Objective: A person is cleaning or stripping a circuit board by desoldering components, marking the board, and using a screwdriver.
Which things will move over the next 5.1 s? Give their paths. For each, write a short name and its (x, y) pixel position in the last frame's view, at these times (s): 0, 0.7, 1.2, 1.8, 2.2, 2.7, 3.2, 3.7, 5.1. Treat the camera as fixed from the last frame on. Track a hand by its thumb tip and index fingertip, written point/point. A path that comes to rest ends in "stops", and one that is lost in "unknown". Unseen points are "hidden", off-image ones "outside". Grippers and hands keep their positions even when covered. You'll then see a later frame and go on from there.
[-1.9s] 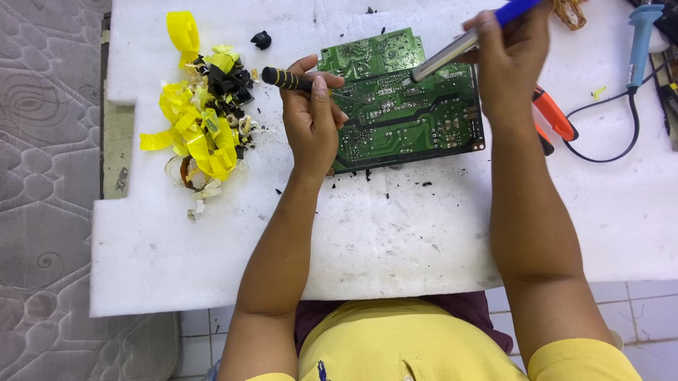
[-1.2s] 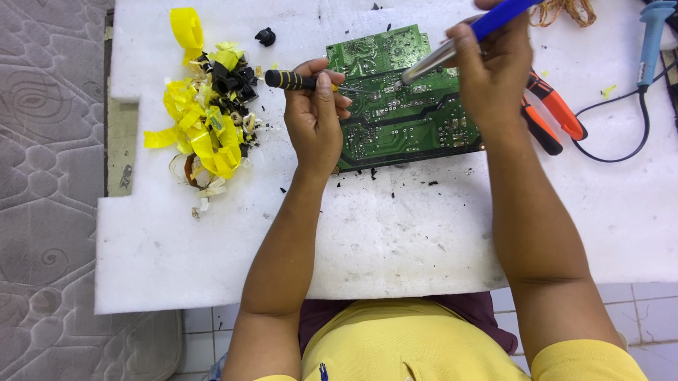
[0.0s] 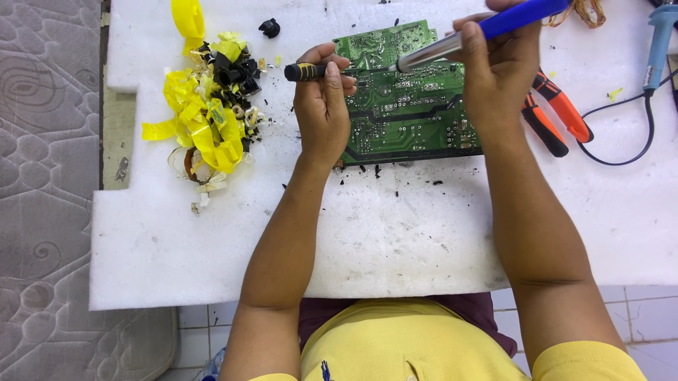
blue and silver desoldering pump: (477, 32) (462, 39) (480, 35) (500, 31) (514, 31) (492, 32) (493, 27) (497, 32) (477, 39)
black and yellow screwdriver: (329, 71) (327, 74) (329, 75) (329, 76) (323, 75) (336, 82) (334, 81) (339, 81) (346, 85)
left hand: (333, 68)/(336, 50) (332, 71)/(334, 51) (334, 73)/(336, 53) (336, 73)/(337, 53) (330, 72)/(331, 52) (345, 80)/(350, 62) (344, 77)/(349, 61) (348, 80)/(353, 63) (355, 84)/(358, 64)
right hand: (468, 23)/(490, 8) (448, 35)/(466, 15) (471, 24)/(488, 13) (501, 14)/(519, 4) outside/(538, 1) (482, 19)/(500, 10) (483, 20)/(498, 14) (509, 22)/(483, 14) (484, 30)/(453, 39)

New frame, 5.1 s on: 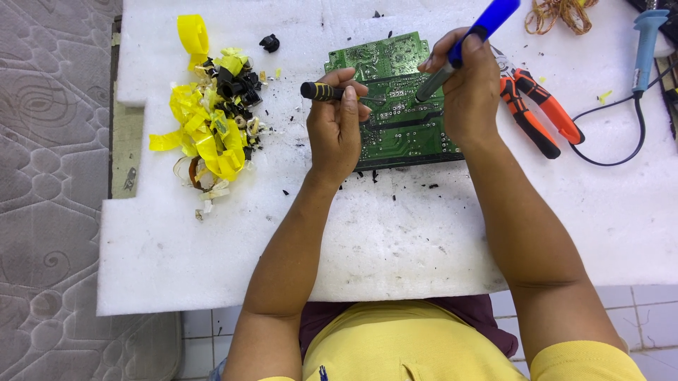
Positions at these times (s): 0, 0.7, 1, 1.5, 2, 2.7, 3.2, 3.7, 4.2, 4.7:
blue and silver desoldering pump: (464, 49) (437, 46) (455, 43) (534, 44) (516, 43) (494, 48) (484, 49) (448, 47) (457, 44) (524, 39)
black and yellow screwdriver: (342, 94) (342, 95) (342, 94) (342, 95) (343, 95) (355, 99) (354, 100) (355, 100) (349, 98) (333, 94)
left hand: (350, 93)/(353, 74) (351, 93)/(354, 75) (350, 93)/(353, 75) (350, 94)/(353, 76) (352, 94)/(355, 76) (364, 100)/(365, 81) (364, 100)/(366, 80) (368, 101)/(365, 79) (362, 97)/(359, 77) (343, 93)/(341, 70)
right hand: (471, 40)/(442, 49) (424, 64)/(419, 45) (450, 41)/(443, 24) (646, 15)/(536, 42) (542, 9)/(520, 29) (513, 21)/(487, 38) (497, 27)/(471, 45) (435, 49)/(433, 39) (452, 35)/(444, 27) (630, 21)/(520, 32)

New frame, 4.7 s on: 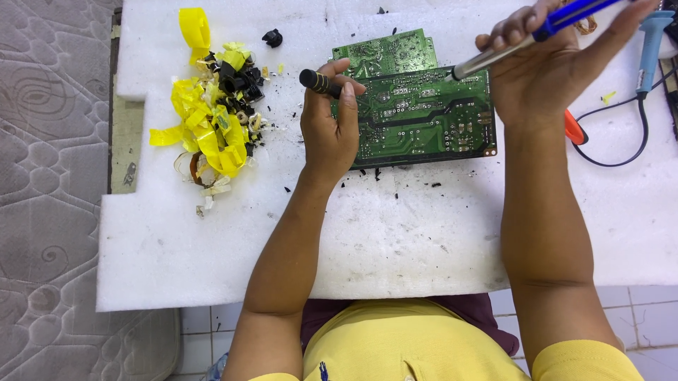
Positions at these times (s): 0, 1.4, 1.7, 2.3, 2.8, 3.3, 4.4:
blue and silver desoldering pump: (533, 37) (487, 45) (456, 42) (518, 28) (558, 35) (540, 32) (482, 29)
right hand: (643, 20)/(528, 30) (515, 17)/(479, 36) (444, 52)/(439, 36) outside/(522, 8) (667, 30)/(564, 35) outside/(544, 23) (475, 28)/(470, 18)

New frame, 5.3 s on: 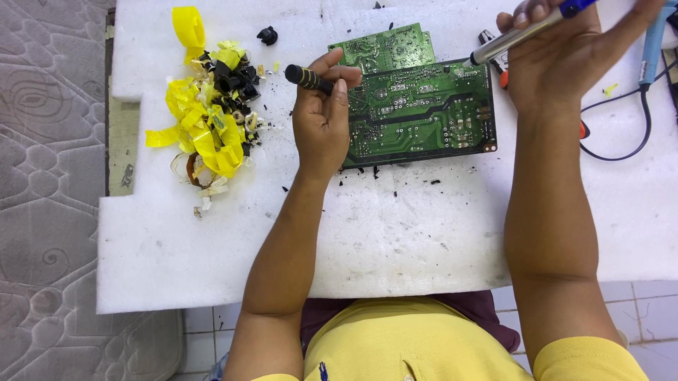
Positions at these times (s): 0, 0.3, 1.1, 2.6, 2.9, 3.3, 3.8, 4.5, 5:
blue and silver desoldering pump: (555, 15) (551, 27) (484, 42) (485, 23) (513, 19) (518, 34) (472, 49) (458, 53) (396, 87)
black and yellow screwdriver: (326, 87) (338, 92) (345, 92) (351, 93) (338, 91) (336, 96) (335, 106) (342, 109) (343, 111)
left hand: (343, 86)/(340, 56) (350, 90)/(357, 70) (357, 91)/(363, 68) (362, 92)/(368, 71) (353, 89)/(360, 69) (351, 93)/(363, 74) (294, 102)/(364, 119) (314, 98)/(369, 118) (319, 101)/(371, 122)
right hand: (656, 9)/(554, 9) (663, 9)/(553, 31) (501, 28)/(474, 40) outside outside/(515, 2) (609, 4)/(514, 31) (479, 28)/(458, 50) (462, 44)/(440, 60) (380, 97)/(380, 88)

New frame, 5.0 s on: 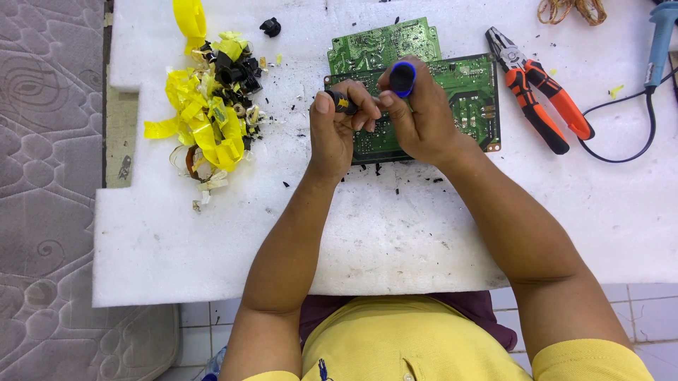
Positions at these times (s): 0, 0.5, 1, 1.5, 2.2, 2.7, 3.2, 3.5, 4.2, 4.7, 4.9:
blue and silver desoldering pump: (402, 83) (488, 26) (516, 42) (475, 51) (443, 66) (431, 75) (407, 74) (430, 52) (514, 39) (484, 49) (478, 49)
black and yellow screwdriver: (347, 106) (346, 103) (348, 104) (350, 105) (348, 104) (349, 104) (344, 101) (334, 97) (307, 88) stops
left hand: (324, 95)/(375, 117) (319, 93)/(373, 115) (324, 96)/(374, 115) (327, 96)/(376, 115) (324, 97)/(376, 115) (324, 95)/(378, 114) (317, 89)/(371, 114) (294, 86)/(359, 104) (250, 76)/(323, 93) (254, 75)/(326, 93) (256, 74)/(328, 93)
right hand: (386, 92)/(386, 83) outside/(483, 2) (609, 7)/(503, 48) (475, 37)/(461, 62) (445, 61)/(422, 82) (433, 71)/(415, 85) (392, 85)/(381, 75) (425, 49)/(411, 39) (614, 18)/(514, 36) (501, 24)/(475, 47) (499, 24)/(471, 46)

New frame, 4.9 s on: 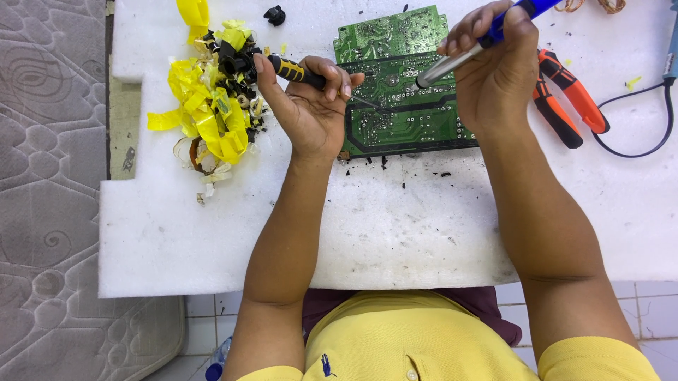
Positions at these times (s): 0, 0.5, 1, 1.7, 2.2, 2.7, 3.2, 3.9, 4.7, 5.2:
blue and silver desoldering pump: (489, 37) (473, 41) (454, 45) (452, 35) (514, 34) (476, 48) (458, 50) (449, 49) (535, 8) (536, 27)
right hand: (512, 11)/(482, 34) (492, 20)/(459, 41) (447, 48)/(428, 43) (448, 30)/(434, 19) outside/(520, 35) (483, 31)/(466, 48) (462, 43)/(442, 56) (425, 51)/(420, 44) outside outside/(548, 27)

